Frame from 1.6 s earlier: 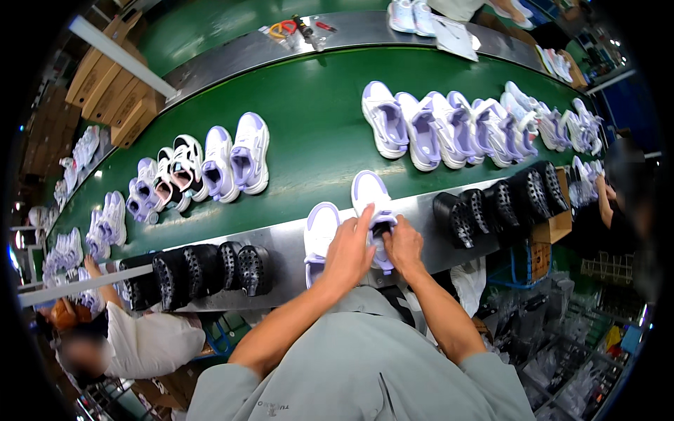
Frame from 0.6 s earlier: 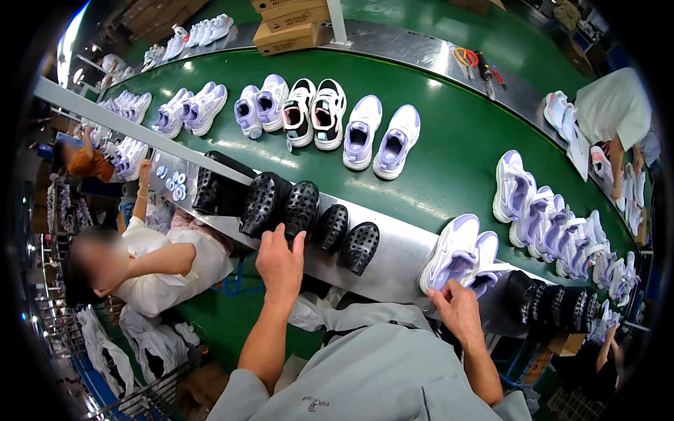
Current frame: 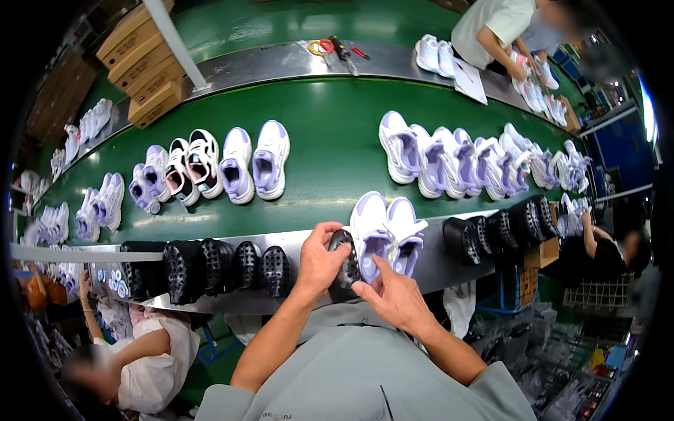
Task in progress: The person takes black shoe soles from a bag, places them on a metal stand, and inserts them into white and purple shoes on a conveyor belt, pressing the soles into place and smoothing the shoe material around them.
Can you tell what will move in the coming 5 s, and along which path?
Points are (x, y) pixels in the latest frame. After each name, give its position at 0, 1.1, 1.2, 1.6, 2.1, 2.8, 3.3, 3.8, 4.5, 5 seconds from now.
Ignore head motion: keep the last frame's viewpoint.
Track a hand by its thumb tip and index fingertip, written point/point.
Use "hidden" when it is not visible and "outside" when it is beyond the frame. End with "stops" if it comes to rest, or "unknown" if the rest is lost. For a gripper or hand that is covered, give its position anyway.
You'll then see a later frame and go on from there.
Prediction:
white and purple sneaker: (370, 232) (355, 229) (357, 231) (355, 234) (328, 213) (288, 156) stops
white and purple sneaker: (403, 236) (403, 236) (403, 236) (403, 236) (369, 213) (321, 150) stops
white and purple sneaker: (399, 146) (399, 146) (399, 146) (399, 146) (399, 146) (395, 140) (386, 200) (401, 230) stops
white and purple sneaker: (429, 161) (429, 161) (429, 161) (429, 161) (429, 161) (422, 162) (406, 217) (398, 233) (399, 234) (406, 228)
white and purple sneaker: (450, 163) (450, 163) (450, 163) (450, 163) (450, 163) (448, 146) (437, 149) stops
black perforated shoe insert: (405, 250) (405, 250) (405, 250) (405, 250) (364, 213) (320, 146) stops
black perforated shoe insert: (342, 258) (363, 240) (363, 243) (362, 249) (337, 218) (284, 156) stops
black perforated shoe insert: (462, 240) (462, 240) (462, 240) (462, 240) (462, 240) (462, 240) (462, 240) (462, 240) (481, 238) (415, 245)
left hand: (354, 244)/(346, 223) (354, 229)/(352, 225) (355, 230)/(355, 223) (353, 247)/(347, 229) (365, 257)/(356, 243) (415, 196)/(416, 175) (402, 255)/(395, 235) (401, 218)/(393, 226) (408, 219)/(393, 228) (432, 235)/(425, 230)
right hand: (358, 286)/(377, 272) (360, 253)/(368, 238) (370, 251)/(386, 235) (375, 257)/(386, 248) (392, 239)/(390, 230) (457, 178)/(466, 167) (408, 247)/(417, 241) (403, 273)/(414, 266) (490, 255)/(495, 256) (417, 254)/(427, 249)

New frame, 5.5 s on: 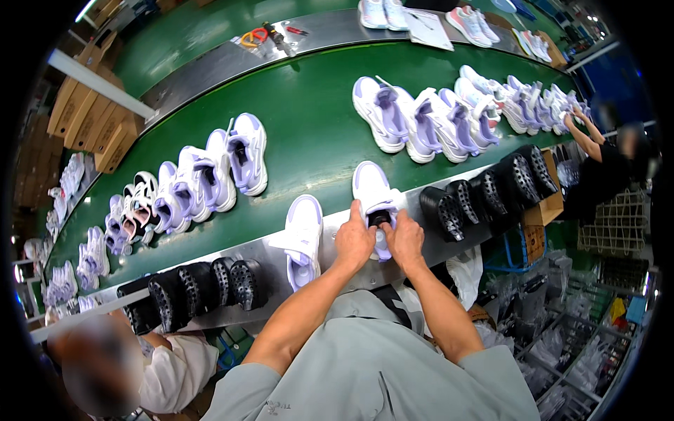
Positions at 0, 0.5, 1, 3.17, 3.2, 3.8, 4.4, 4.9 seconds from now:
white and purple sneaker: (303, 242) (302, 245) (335, 227) (335, 220) (337, 221) (342, 224) (340, 240) (338, 246)
white and purple sneaker: (375, 205) (378, 214) (394, 205) stops
black perforated shoe insert: (379, 219) (386, 225) (403, 215) stops
black perforated shoe insert: hidden (199, 285) (199, 285) (339, 236) (339, 236) (330, 240) hidden hidden
left hand: (373, 230)/(351, 201) (315, 289)/(288, 263) (226, 306)/(217, 304) (339, 247)/(317, 210) (338, 246)/(317, 210) (324, 241)/(318, 227) (337, 261)/(340, 254) (341, 276)/(346, 262)
right hand: (383, 225)/(398, 221) (386, 230)/(395, 225) (393, 238)/(401, 230) (345, 248)/(356, 233) (345, 247)/(356, 235) (353, 256)/(340, 247) (369, 215)/(361, 223) (381, 258)/(386, 237)

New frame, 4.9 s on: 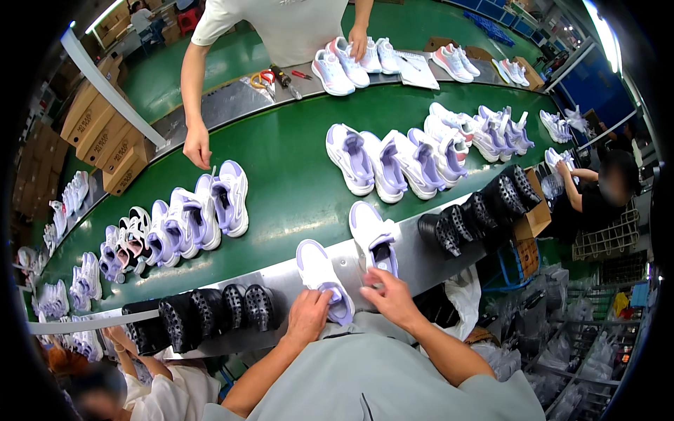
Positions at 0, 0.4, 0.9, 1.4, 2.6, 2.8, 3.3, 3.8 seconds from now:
white and purple sneaker: (323, 280) (324, 271) (333, 263) (335, 264) (340, 263) (334, 253) (334, 253) (332, 264)
white and purple sneaker: (374, 240) (374, 240) (374, 240) (374, 240) (374, 240) (374, 240) (382, 232) (368, 262)
black perforated shoe insert: (381, 252) (381, 252) (381, 252) (381, 252) (381, 252) (381, 252) (390, 243) (379, 275)
left hand: (328, 308)/(332, 295) (322, 299)/(326, 286) (336, 297)/(337, 284) (346, 296)/(347, 288) (338, 292)/(338, 285) (369, 270)/(366, 247) (387, 254)/(377, 224) (355, 303)/(344, 294)
right hand: (364, 290)/(369, 270) (462, 264)/(467, 260) (521, 221)/(528, 218) (500, 210)/(502, 203) (443, 271)/(447, 264) (406, 256)/(417, 240) (393, 245)/(401, 237) (382, 277)/(390, 262)

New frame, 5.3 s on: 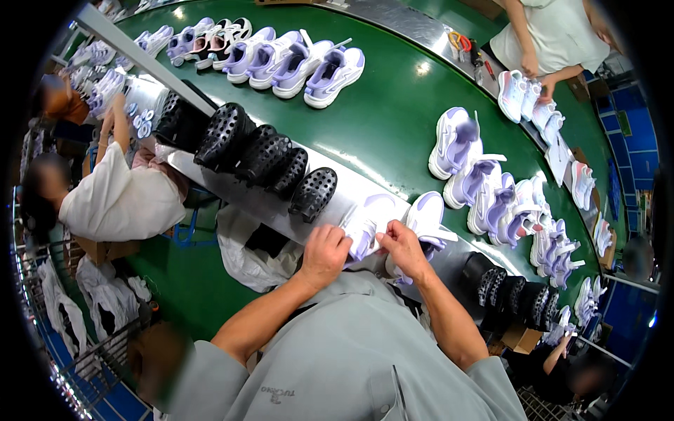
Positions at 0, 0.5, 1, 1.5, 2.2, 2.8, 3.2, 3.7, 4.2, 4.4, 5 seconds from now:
white and purple sneaker: (368, 224) (362, 246) (335, 259) (325, 274) (357, 220) (365, 221) stops
left hand: (346, 246)/(350, 243) (340, 268)/(327, 241) (310, 270)/(315, 236) (306, 274)/(316, 243) (351, 251)/(347, 244) (407, 253)/(406, 234) (401, 259)/(409, 243) (402, 257)/(413, 250) (397, 264)/(391, 257) (397, 257)/(389, 255) (401, 256)/(387, 256)
right hand: (377, 234)/(381, 239) (369, 241)/(374, 242) (356, 254)/(363, 256) (333, 269)/(339, 265) (359, 253)/(368, 258) (431, 251)/(442, 237) (415, 259)/(433, 244) (404, 254)/(405, 259) (386, 256)/(390, 260) (386, 260)/(386, 264) (430, 225)/(427, 237)

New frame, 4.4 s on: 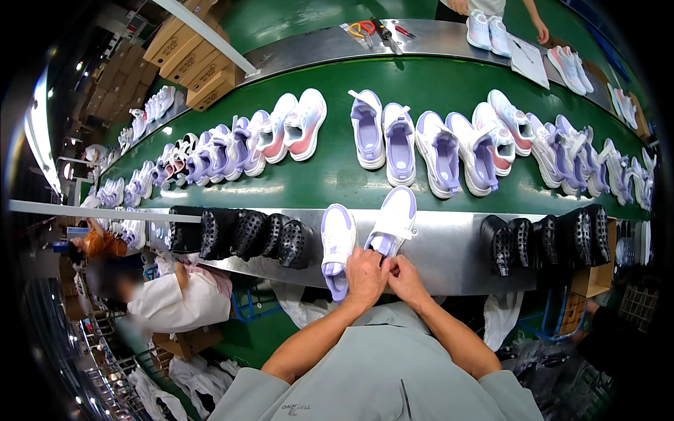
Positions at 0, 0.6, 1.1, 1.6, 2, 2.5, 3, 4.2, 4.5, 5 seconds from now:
white and purple sneaker: (337, 248) (337, 248) (337, 248) (337, 248) (344, 245) (350, 239) (328, 214) (321, 133) (316, 140) (316, 140)
white and purple sneaker: (392, 224) (389, 235) (390, 231) (393, 226) (389, 235) (384, 239) (371, 211) (351, 133) (347, 137) (347, 137)
white and purple sneaker: (368, 128) (368, 128) (368, 128) (368, 128) (368, 128) (368, 128) (368, 128) (405, 133) (397, 233) (358, 246)
white and purple sneaker: (399, 144) (399, 144) (399, 144) (399, 144) (399, 144) (399, 144) (399, 144) (444, 145) (438, 231) (398, 245)
white and purple sneaker: (438, 154) (438, 154) (438, 154) (438, 154) (438, 154) (428, 150) (451, 145) (445, 141) stops
white and purple sneaker: (473, 154) (473, 154) (473, 154) (473, 154) (473, 154) (461, 142) (478, 137) (475, 145) stops
left hand: (388, 260)/(379, 262) (387, 259)/(378, 264) (382, 252)/(379, 258) (386, 254)/(384, 244) (356, 305)/(359, 286) (378, 296)/(377, 280) (370, 281)/(363, 264) (348, 180)/(350, 158) (404, 215)/(385, 177) (389, 221)/(383, 188)
right hand: (383, 267)/(389, 270) (391, 221)/(394, 232) (394, 246)/(397, 253) (399, 258)/(410, 251) (401, 264)/(410, 263) (454, 169)/(474, 163) (472, 154)/(483, 156) (431, 182)/(443, 166) (414, 274)/(426, 255) (440, 265)/(458, 253)

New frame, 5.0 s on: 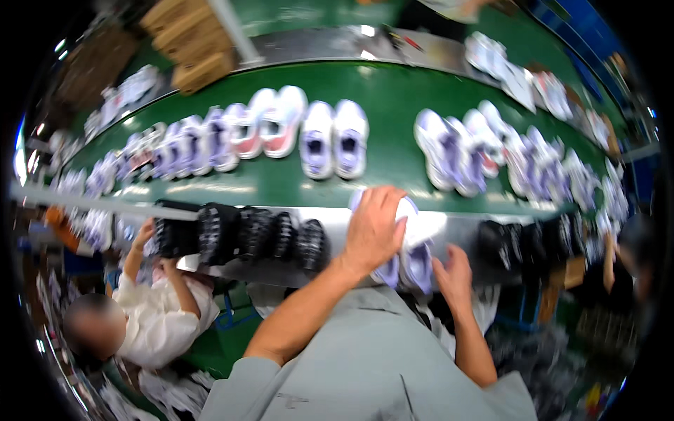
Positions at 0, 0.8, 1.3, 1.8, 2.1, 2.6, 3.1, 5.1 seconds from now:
white and purple sneaker: (377, 244) (384, 235) (384, 235) (384, 235) (384, 235) (384, 235) (391, 231) (436, 231)
white and purple sneaker: (415, 242) (420, 249) (433, 238) (431, 231) (441, 243) (445, 232) (431, 237) (470, 228)
black perforated shoe insert: hidden (558, 235) (558, 235) (444, 266) (448, 261) (444, 246) (432, 250) (472, 247)
left hand: (405, 221)/(403, 191) (432, 215)/(426, 223) (438, 222)/(437, 230) (437, 220)/(430, 228) (453, 238)/(444, 242) (441, 253)/(439, 215) (403, 283)/(394, 266) (439, 242)/(437, 236)
right hand: (436, 260)/(449, 249) (439, 246)/(439, 243) (565, 255)/(581, 257) (461, 280)/(471, 286) (458, 270)/(467, 276) (447, 255)/(458, 249) (440, 253)/(448, 240) (448, 268)/(457, 263)

